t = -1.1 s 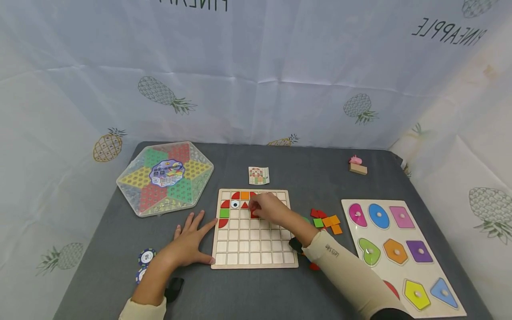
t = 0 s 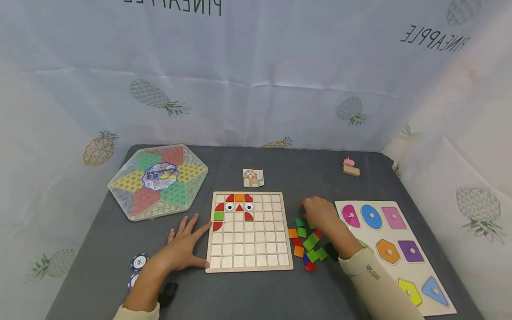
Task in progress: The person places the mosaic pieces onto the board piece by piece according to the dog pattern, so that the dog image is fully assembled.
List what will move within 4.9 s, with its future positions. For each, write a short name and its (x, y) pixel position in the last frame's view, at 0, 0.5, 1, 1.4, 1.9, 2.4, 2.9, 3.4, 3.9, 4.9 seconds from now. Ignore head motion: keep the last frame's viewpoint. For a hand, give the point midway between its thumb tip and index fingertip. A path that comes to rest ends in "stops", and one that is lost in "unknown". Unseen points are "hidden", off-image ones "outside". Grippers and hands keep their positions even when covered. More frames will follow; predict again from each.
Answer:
red quarter-circle tile: (299, 212) (292, 210) (252, 224) (250, 225) stops
red quarter-circle tile: (316, 216) (316, 216) (316, 216) (316, 216) (316, 216) (316, 216) (316, 216) (316, 216) (314, 212) (310, 205)
right hand: (302, 215) (287, 215) (249, 229) (247, 229) (249, 230) (247, 231) (248, 230) (248, 231) (292, 212) (308, 211)

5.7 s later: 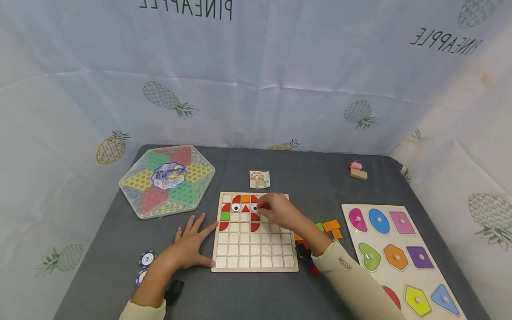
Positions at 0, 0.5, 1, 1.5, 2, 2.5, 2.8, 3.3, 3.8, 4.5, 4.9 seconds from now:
red quarter-circle tile: (260, 207) (236, 210) (237, 215) stops
red quarter-circle tile: (324, 236) (324, 236) (324, 236) (324, 236) (324, 236) (324, 236) (324, 236) hidden hidden (327, 236) (310, 228)
right hand: (257, 213) (233, 212) (233, 219) (230, 222) (231, 219) (233, 219) (235, 220) (301, 226) (321, 237) (327, 244) (308, 234)

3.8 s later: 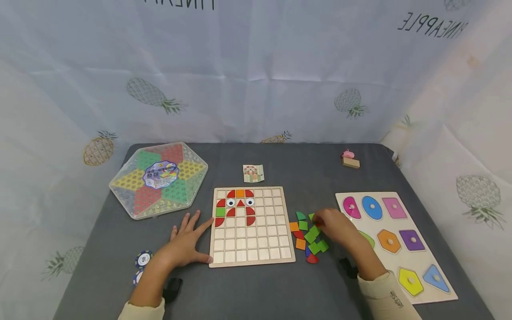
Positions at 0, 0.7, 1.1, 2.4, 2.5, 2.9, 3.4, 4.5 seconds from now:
red quarter-circle tile: hidden (322, 227) (304, 220) (231, 221) stops
orange square tile: (294, 227) (294, 227) (294, 227) (294, 227) (294, 227) (294, 227) (294, 227) (260, 212)
right hand: (315, 228) (322, 234) (302, 226) (229, 225) (229, 225) (229, 225) (280, 218) (261, 214)

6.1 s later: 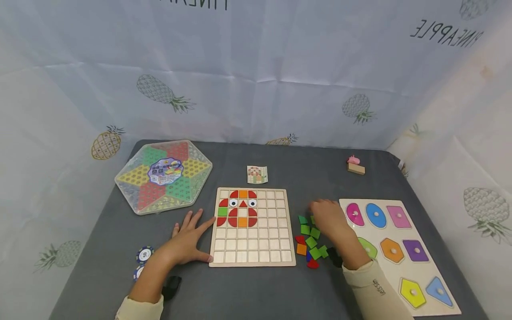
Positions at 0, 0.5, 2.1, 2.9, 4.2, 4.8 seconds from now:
green square tile: (313, 220) (316, 221) (242, 233) stops
green square tile: (305, 229) (305, 229) (305, 229) (305, 228) (242, 245) (241, 244)
right hand: (311, 216) (318, 221) (243, 235) (305, 234) (240, 246) (288, 232)

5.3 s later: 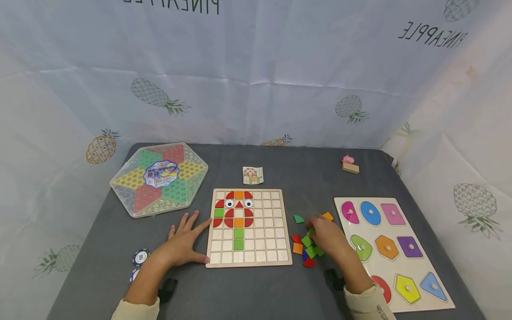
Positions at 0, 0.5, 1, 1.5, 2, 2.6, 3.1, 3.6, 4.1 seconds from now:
green square tile: (311, 232) (287, 228) (238, 258) stops
orange square tile: (321, 219) (321, 219) hidden hidden hidden hidden hidden (319, 220) (274, 223)
right hand: (308, 235) (282, 234) (233, 261) (236, 258) (238, 263) (237, 265) (306, 222) (321, 223) (277, 226)

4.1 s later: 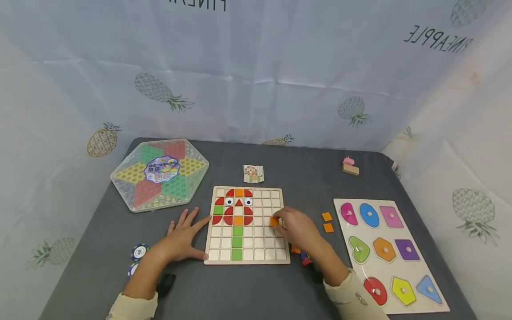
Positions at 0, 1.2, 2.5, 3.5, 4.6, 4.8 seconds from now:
orange square tile: (274, 222) (249, 232) stops
orange square tile: (326, 216) (326, 216) (281, 223) (249, 241) stops
orange square tile: (295, 249) (295, 249) (295, 249) (295, 249) (296, 250) (285, 235)
right hand: (276, 225) (247, 235) (281, 227) (247, 248) (294, 253) (282, 240)

